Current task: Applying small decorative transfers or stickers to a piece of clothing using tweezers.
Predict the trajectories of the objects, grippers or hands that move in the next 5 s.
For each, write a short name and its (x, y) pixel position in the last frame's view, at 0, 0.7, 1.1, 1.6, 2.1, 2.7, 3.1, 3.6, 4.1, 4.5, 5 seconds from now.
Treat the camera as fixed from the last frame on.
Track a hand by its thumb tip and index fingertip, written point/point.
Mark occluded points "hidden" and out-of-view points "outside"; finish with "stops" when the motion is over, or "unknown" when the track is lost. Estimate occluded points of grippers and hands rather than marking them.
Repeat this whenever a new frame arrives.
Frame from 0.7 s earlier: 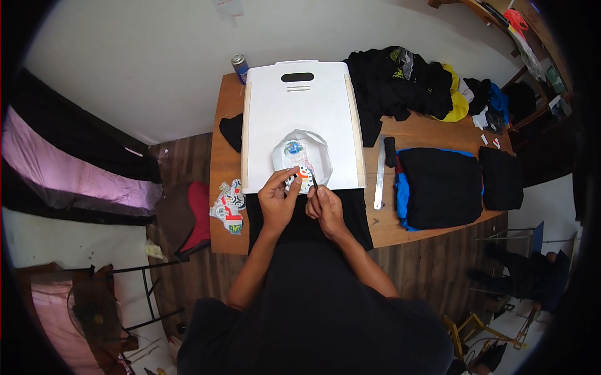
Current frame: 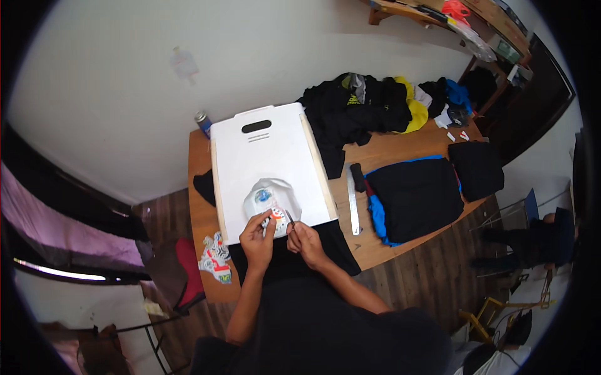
white patch with black dots and orange print: (276, 222) (280, 222) (287, 226) (290, 215) (294, 203) (298, 205) (298, 204) (298, 205) (288, 205) (270, 209) (268, 218)
black tweezers: (291, 219) (297, 218) (306, 227) (311, 213) (315, 207) (312, 210) (312, 210) (313, 210) (302, 209) (287, 209) (320, 206)
white plastic bag of transfers: (270, 203) (270, 203) (270, 203) (270, 203) (270, 203) (270, 203) (270, 203) (270, 203) (270, 203) (270, 203) (288, 210)
left hand: (269, 220)/(266, 209) (273, 218)/(271, 210) (280, 226)/(279, 217) (283, 214)/(282, 204) (289, 203)/(286, 192) (291, 205)/(288, 192) (293, 204)/(288, 192) (293, 205)/(289, 193) (283, 206)/(278, 194) (264, 210)/(260, 202) (264, 218)/(259, 210)
right hand: (294, 224)/(283, 233) (298, 222)/(289, 229) (305, 233)/(298, 236) (311, 220)/(301, 224) (318, 214)/(305, 221) (315, 215)/(301, 223) (315, 214)/(302, 223) (315, 214)/(302, 223) (305, 213)/(293, 222) (291, 213)/(283, 222) (319, 214)/(310, 212)

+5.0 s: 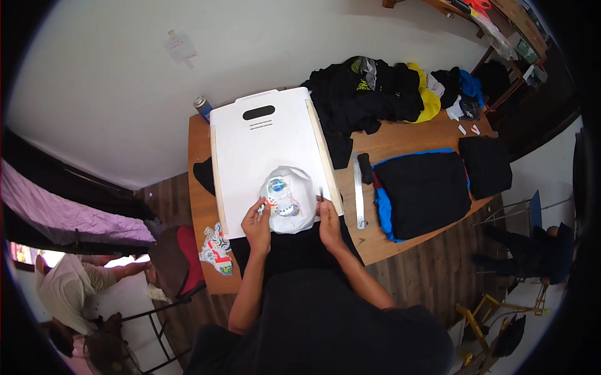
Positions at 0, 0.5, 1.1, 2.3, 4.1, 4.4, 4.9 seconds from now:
white patch with black dots and orange print: (268, 205) (294, 201) stops
black tweezers: (321, 194) (316, 199) (311, 203) stops
left hand: (263, 205)/(258, 196) (290, 200)/(288, 191) stops
right hand: (320, 202)/(311, 200) (318, 205)/(306, 213) (314, 210)/(302, 219) stops

